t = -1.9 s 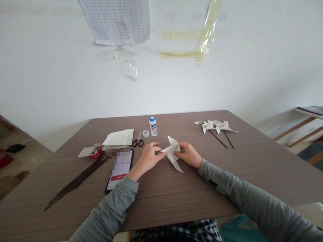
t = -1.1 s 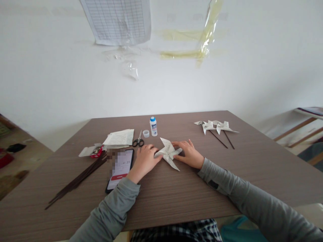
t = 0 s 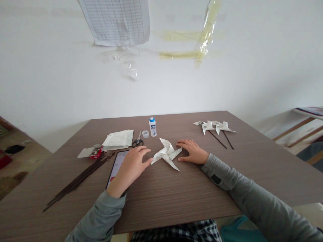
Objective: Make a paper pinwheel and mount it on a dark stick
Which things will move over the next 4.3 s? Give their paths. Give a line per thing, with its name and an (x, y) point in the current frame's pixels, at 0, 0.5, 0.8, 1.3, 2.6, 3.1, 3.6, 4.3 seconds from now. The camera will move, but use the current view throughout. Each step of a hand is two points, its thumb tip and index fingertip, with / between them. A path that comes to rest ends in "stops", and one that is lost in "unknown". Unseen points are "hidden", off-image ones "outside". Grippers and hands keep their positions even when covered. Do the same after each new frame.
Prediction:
thin dark stick: hidden hidden hidden hidden (115, 158) (139, 164) (141, 164) (144, 163)
left hand: (149, 157)/(151, 152) (107, 156)/(110, 157) (107, 156)/(111, 158) (106, 156)/(110, 159) (122, 155)/(119, 159) (150, 152)/(147, 155) unknown

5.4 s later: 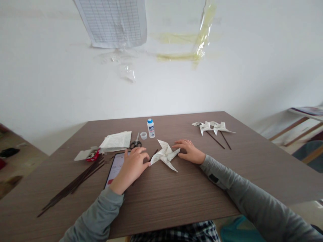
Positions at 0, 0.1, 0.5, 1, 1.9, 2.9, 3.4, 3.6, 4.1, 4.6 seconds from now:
folded paper pinwheel head: (165, 155) (165, 154) (165, 154) (167, 153) (171, 156) (175, 158) (174, 159) (172, 157) stops
thin dark stick: (150, 159) (150, 159) (148, 162) (149, 160) (150, 159) (152, 161) (153, 160) (155, 156) stops
left hand: (146, 163)/(149, 162) (147, 163)/(150, 163) (148, 162)/(151, 163) (146, 160)/(150, 161) (144, 161)/(149, 158) (148, 162)/(151, 164) (147, 160)/(151, 163) (149, 157)/(154, 159) (150, 156)/(156, 156) (151, 155)/(157, 157)
right hand: (176, 156)/(170, 148) (173, 153)/(169, 148) (165, 154)/(166, 149) (169, 153)/(168, 149) (172, 157)/(170, 154) (176, 154)/(173, 154) (174, 153)/(171, 155) (174, 152)/(171, 153) (174, 149)/(171, 151) (175, 148)/(172, 150)

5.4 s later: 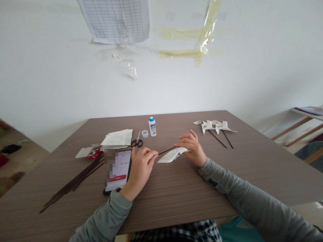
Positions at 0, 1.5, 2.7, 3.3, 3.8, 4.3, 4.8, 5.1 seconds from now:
thin dark stick: (159, 154) (162, 164) (164, 164) (164, 164) (164, 164) (164, 163) (159, 166) (158, 167)
left hand: (152, 154)/(158, 156) (156, 163)/(160, 164) (158, 163)/(165, 164) (159, 164)/(166, 164) (160, 164)/(166, 164) (160, 164)/(166, 163) (160, 165)/(164, 163) (160, 167)/(163, 165)
right hand: (177, 147)/(173, 147) (177, 160)/(175, 159) (177, 157)/(172, 156) (178, 157)/(173, 155) (178, 157)/(173, 155) (178, 156)/(172, 155) (175, 155)/(172, 151) (174, 155)/(172, 151)

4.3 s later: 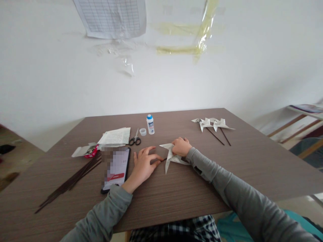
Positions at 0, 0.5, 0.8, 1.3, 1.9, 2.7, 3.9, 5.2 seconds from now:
folded paper pinwheel head: (172, 155) (169, 153) (169, 152) (169, 153) (168, 152) (168, 151) (166, 143) (164, 144)
thin dark stick: (160, 161) (154, 163) (153, 165) (151, 171) (157, 175) (163, 177) (166, 165) (175, 148)
left hand: (156, 162)/(162, 161) (156, 163)/(161, 161) (156, 165)/(160, 162) (152, 169)/(157, 159) (160, 175)/(158, 155) (165, 177)/(161, 151) (163, 165)/(158, 148) (158, 162)/(155, 146)
right hand: (174, 154)/(169, 153) (171, 153)/(169, 149) (171, 152)/(169, 148) (169, 153)/(168, 149) (169, 152)/(166, 147) (169, 152)/(165, 146) (171, 151)/(175, 154) (180, 149)/(178, 152)

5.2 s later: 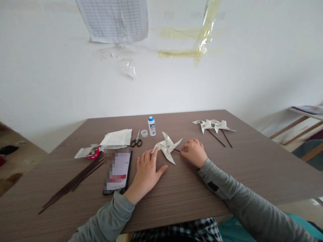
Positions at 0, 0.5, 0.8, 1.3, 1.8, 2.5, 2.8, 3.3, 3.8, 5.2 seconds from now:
folded paper pinwheel head: (167, 147) (178, 133) (188, 130) (190, 130) (193, 126) (197, 126) stops
thin dark stick: (180, 151) (189, 142) (196, 140) (195, 139) (199, 137) (203, 136) (207, 139) stops
left hand: (161, 164)/(157, 148) (160, 164)/(156, 149) (160, 166)/(156, 150) (160, 168)/(157, 152) (162, 168)/(158, 153) (162, 168)/(159, 154) (162, 168)/(159, 156) (162, 167)/(159, 156) (160, 167)/(159, 155) (122, 144)/(123, 142)
right hand: (182, 151)/(181, 154) (190, 141)/(188, 143) (198, 138)/(195, 139) (197, 138)/(195, 139) (201, 137)/(197, 138) (205, 134)/(201, 137) (205, 134)/(202, 137) (176, 153)/(171, 145) (172, 159)/(168, 149) (171, 159)/(167, 149)

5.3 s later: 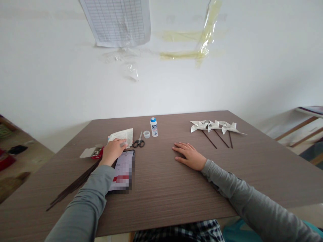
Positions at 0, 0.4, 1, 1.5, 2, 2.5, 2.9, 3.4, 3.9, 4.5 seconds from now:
square sheet of printed paper: (122, 136) (121, 136) (121, 134) (150, 150) (157, 152) (162, 154) (163, 155) (163, 155) (164, 155) (166, 156)
left hand: (125, 144)/(127, 142) (123, 143)/(125, 142) (123, 140)/(127, 140) (150, 160)/(156, 162) (160, 165)/(164, 164) (162, 166)/(167, 166) (163, 163)/(164, 152) (164, 164)/(158, 151) (161, 165)/(154, 152) (157, 160)/(159, 155)
right hand: (174, 159)/(170, 149) (174, 159)/(170, 149) (174, 159)/(170, 148) (174, 158)/(170, 149) (175, 153)/(171, 142) (173, 160)/(167, 157) (170, 158)/(163, 150) (171, 161)/(166, 148) (174, 159)/(168, 148) (176, 155)/(173, 156)

